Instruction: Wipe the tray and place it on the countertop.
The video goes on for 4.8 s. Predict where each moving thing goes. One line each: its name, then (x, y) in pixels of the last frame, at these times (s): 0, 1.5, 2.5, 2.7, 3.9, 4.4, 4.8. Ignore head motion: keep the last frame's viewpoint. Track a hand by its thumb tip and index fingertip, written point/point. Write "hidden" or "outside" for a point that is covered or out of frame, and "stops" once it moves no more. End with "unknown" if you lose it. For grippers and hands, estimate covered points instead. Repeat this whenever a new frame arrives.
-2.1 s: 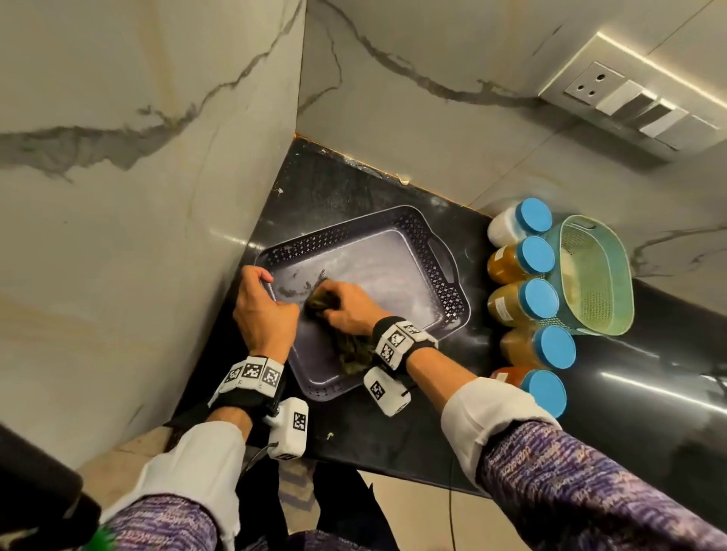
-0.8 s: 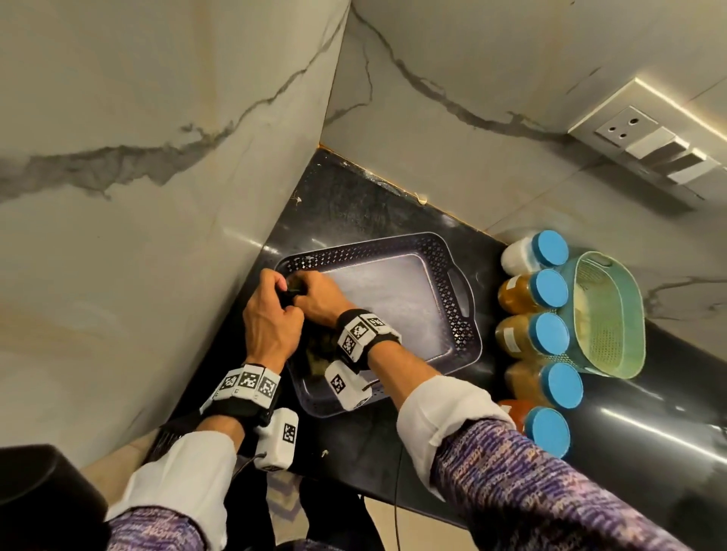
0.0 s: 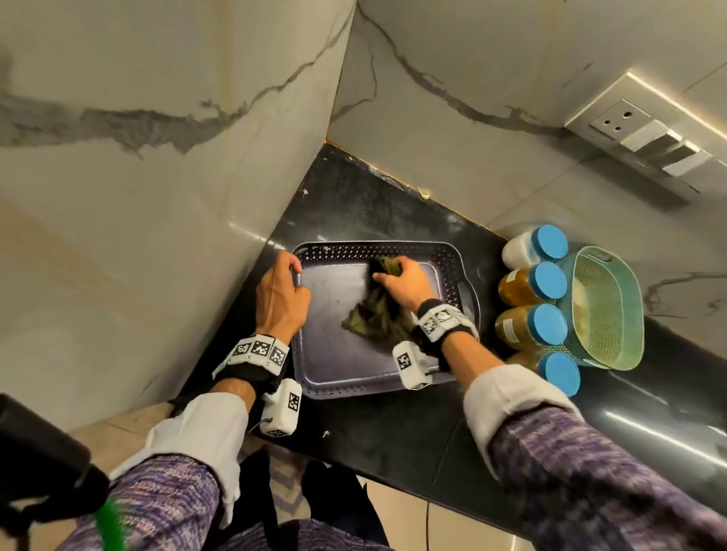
dark purple plastic tray: (378, 318) (376, 312) (381, 318) (381, 319) (392, 301) (378, 300) (372, 292)
olive green cloth: (378, 309) (370, 303) (359, 348) (320, 345) (452, 363) (428, 379) (453, 373)
left hand: (293, 289)/(296, 273) (292, 290)/(293, 270) (296, 286)/(303, 269) (297, 287)/(302, 269) (307, 263)/(320, 244) (301, 313)/(284, 295) (296, 318)/(295, 318)
right hand: (378, 275)/(386, 267) (318, 312)/(303, 282) (359, 349)/(367, 329) (308, 331)/(317, 327) (458, 320)/(459, 315) (426, 341)/(433, 330) (441, 329)/(441, 320)

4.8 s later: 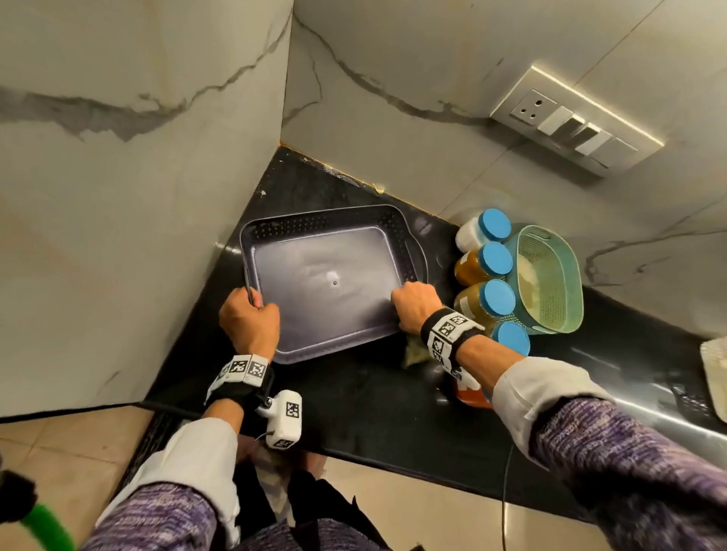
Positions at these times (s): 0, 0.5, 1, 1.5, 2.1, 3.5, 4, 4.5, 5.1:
dark purple plastic tray: (333, 281) (352, 279) (359, 284) (363, 285) (354, 283) (332, 302) (343, 307) stops
olive green cloth: (416, 350) (408, 362) (423, 358) (397, 370) (350, 372) (439, 354) (405, 410) (350, 413) (310, 398)
left hand: (260, 311)/(260, 310) (266, 307)/(265, 303) (265, 313)/(271, 312) (267, 314)/(273, 313) (266, 319)/(271, 317) (274, 296)/(261, 285) (273, 333)/(272, 329) (271, 331)/(271, 327) (278, 336)/(275, 319)
right hand: (401, 311)/(401, 303) (403, 329)/(410, 316) (414, 321)/(416, 319) (399, 342)/(402, 335) (353, 340)/(360, 331) (385, 362)/(380, 360) (383, 377)/(383, 370) (350, 376)/(359, 362) (297, 372)/(311, 369)

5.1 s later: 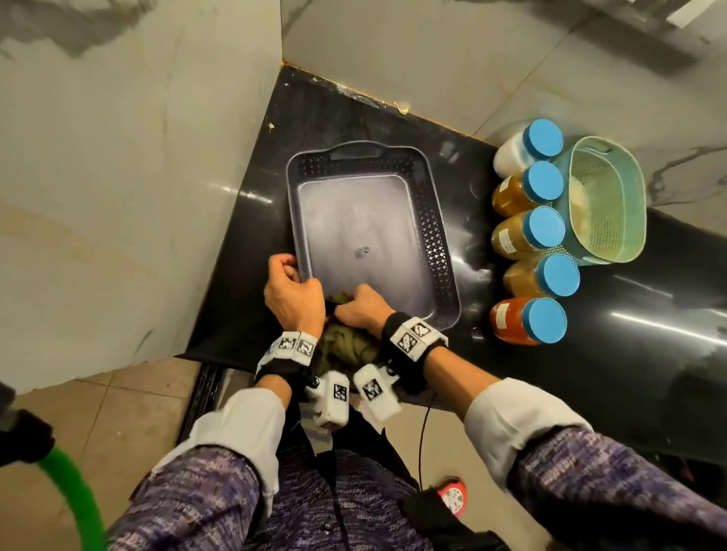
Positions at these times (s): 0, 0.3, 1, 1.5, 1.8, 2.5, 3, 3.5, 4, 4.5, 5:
dark purple plastic tray: (369, 244) (369, 242) (369, 245) (369, 247) (370, 248) (372, 253) (360, 199) (377, 212) (383, 227) (381, 224) (361, 240)
olive green cloth: (344, 343) (454, 308) (467, 307) (416, 335) (343, 321) (321, 324) (434, 251) (450, 276) (312, 295) (339, 308) (435, 301)
left hand: (305, 284)/(300, 267) (306, 255)/(264, 247) (275, 224)/(278, 225) (263, 258)/(269, 257) (265, 257)/(270, 258) (268, 255)/(271, 256) (300, 247)/(261, 248) (290, 228)/(283, 224) (294, 241)/(294, 228) (296, 246)/(297, 232) (287, 218)/(247, 212)
right hand: (328, 319)/(342, 314) (380, 315)/(374, 305) (410, 310)/(406, 311) (410, 310)/(418, 301) (343, 301)/(355, 298) (312, 290)/(323, 281) (367, 274)/(369, 267) (391, 277)/(388, 273) (308, 256)/(319, 261) (327, 273)/(337, 268) (364, 319)/(367, 313)

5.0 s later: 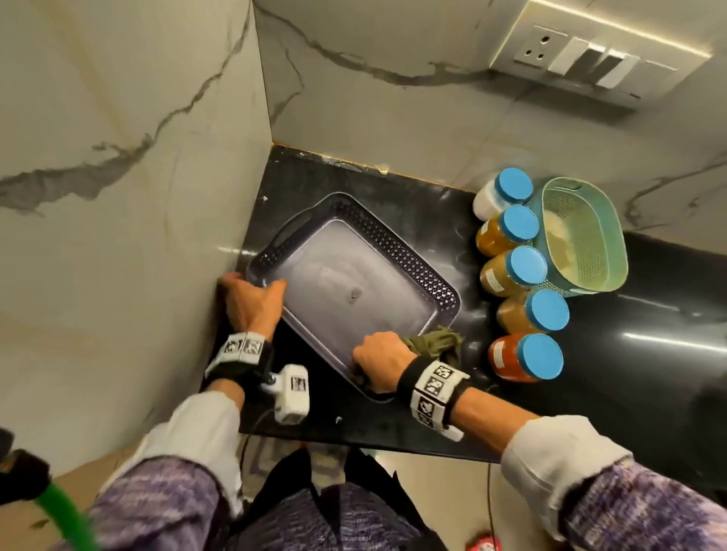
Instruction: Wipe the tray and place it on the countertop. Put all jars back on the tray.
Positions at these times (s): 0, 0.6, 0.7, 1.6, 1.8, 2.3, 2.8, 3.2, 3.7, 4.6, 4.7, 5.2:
dark purple plastic tray: (354, 293) (376, 300) (377, 300) (344, 263) (348, 266) (348, 266) (348, 266) (348, 266) (348, 266) (335, 205) stops
olive green cloth: (434, 344) (475, 345) (479, 358) (375, 304) (386, 316) (416, 274) (550, 268) (560, 247) stops
left hand: (281, 282)/(245, 279) (286, 296)/(288, 292) (282, 298)/(287, 295) (263, 276)/(257, 272) (287, 267)/(262, 249) (443, 297)/(420, 271) (581, 282)/(565, 252) (557, 274)/(553, 251) (333, 327)/(331, 309) (288, 261)/(297, 252) (288, 263)/(298, 246) (482, 318)/(498, 302)
right hand: (362, 372)/(365, 365) (419, 357)/(415, 357) (418, 359)/(418, 352) (396, 265)/(375, 272) (403, 308)/(390, 295) (442, 272)/(427, 267) (585, 270)/(587, 262) (623, 234)/(634, 236) (424, 312)/(432, 308) (406, 253)/(402, 251) (407, 247)/(412, 250) (560, 351)/(573, 338)

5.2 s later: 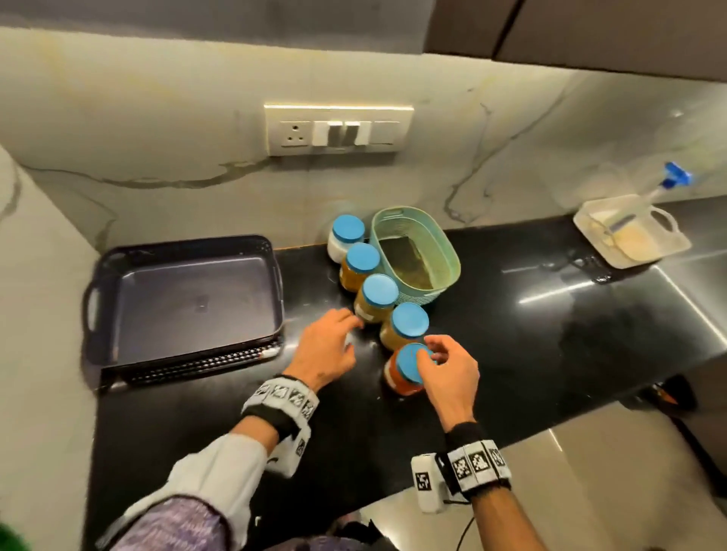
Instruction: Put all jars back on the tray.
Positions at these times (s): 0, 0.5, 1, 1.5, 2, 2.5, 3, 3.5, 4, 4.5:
blue-lidded jar of red powder: (408, 368) (413, 370) (361, 337) (214, 273) (204, 304) (207, 292) (181, 263) (173, 262) (182, 259) (176, 255)
blue-lidded jar of brown powder: (403, 326) (410, 331) (305, 317) (142, 278) (155, 315) (141, 309) (135, 264) (132, 265) (123, 262) (123, 262)
left hand: (349, 354)/(358, 333) (409, 347)/(425, 320) (320, 304)/(307, 278) (128, 290)/(154, 272) (175, 313)/(122, 281) (148, 318)/(149, 274) (145, 265)/(121, 242) (145, 265)/(116, 238) (181, 276)/(166, 254) (358, 272)/(372, 246)
right hand: (420, 354)/(425, 338) (400, 373)/(422, 350) (362, 329)/(369, 296) (215, 289)/(205, 249) (203, 314)/(192, 281) (201, 296)/(193, 265) (170, 266)/(170, 236) (160, 268)/(164, 231) (233, 274)/(241, 252) (367, 306)/(376, 271)

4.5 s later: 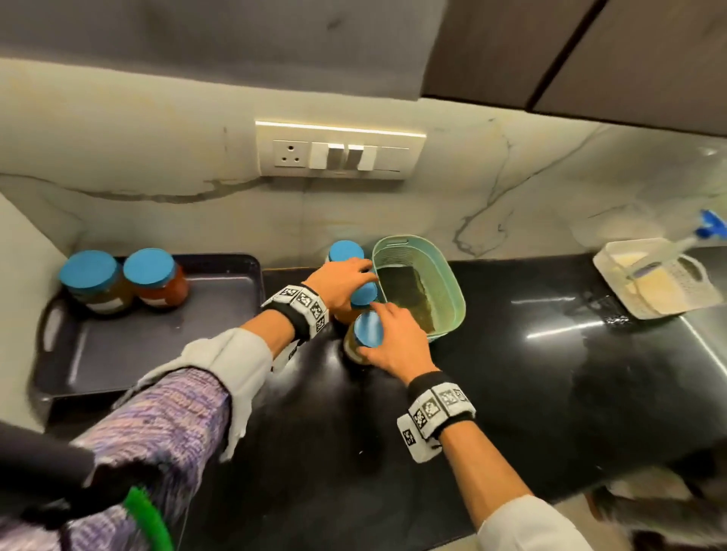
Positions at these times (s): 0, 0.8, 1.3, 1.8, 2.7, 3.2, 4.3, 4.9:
blue-lidded jar of tan powder: (363, 337) (303, 314) (139, 322) (142, 323) (153, 320) stops
blue-lidded jar of orange-yellow powder: (356, 301) (254, 292) (91, 321) (99, 323) (87, 326) stops
blue-lidded jar of white powder: (345, 253) (345, 253) (345, 253) (345, 253) (340, 276) (310, 321) (215, 279) (201, 276)
left hand: (353, 308)/(371, 279) (260, 293)/(251, 256) (92, 325)/(79, 293) (107, 327)/(78, 288) (279, 334)/(281, 314) (322, 356)/(300, 310) (175, 388)/(168, 378) (169, 385)/(166, 383)
right hand: (358, 349)/(373, 308) (289, 319)/(303, 279) (128, 324)/(120, 295) (130, 338)/(123, 291) (336, 278)/(340, 249) (310, 280)/(332, 312) (193, 275)/(224, 255) (182, 282)/(207, 242)

